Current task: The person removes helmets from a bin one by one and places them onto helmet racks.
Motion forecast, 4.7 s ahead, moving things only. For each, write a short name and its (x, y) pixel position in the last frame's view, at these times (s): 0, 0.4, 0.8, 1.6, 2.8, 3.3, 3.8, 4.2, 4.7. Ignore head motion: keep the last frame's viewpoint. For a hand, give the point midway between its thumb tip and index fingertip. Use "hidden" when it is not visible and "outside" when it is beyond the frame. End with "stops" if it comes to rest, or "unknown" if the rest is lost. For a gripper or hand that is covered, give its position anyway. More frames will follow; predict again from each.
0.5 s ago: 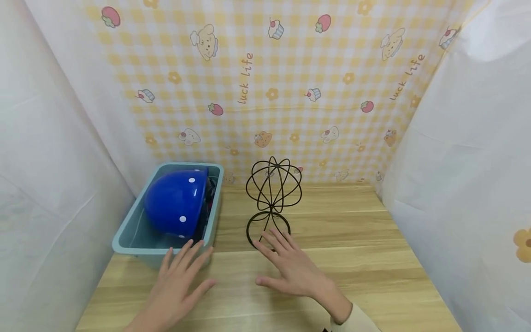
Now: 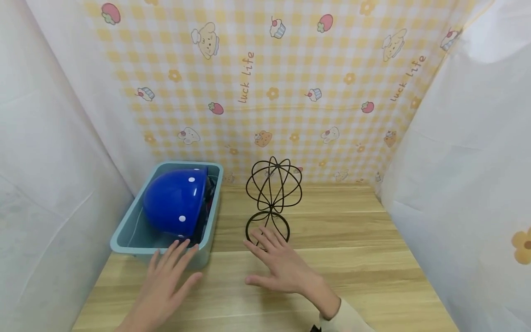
left hand: (196, 260) (180, 255) (164, 254) (137, 246) (122, 219) stops
right hand: (240, 261) (235, 259) (224, 256) (211, 249) (201, 236) (196, 232) (193, 220) (199, 221) (199, 217)

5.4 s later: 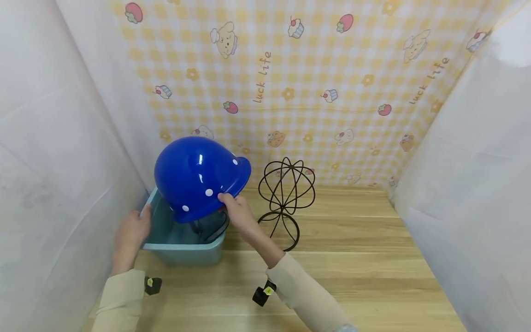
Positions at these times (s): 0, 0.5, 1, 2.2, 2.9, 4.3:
blue hard hat: (198, 178) (201, 155) (230, 132) (304, 146) (291, 176) (287, 186)
right hand: (213, 194) (218, 193) (242, 178) (304, 183) (284, 211) (260, 229)

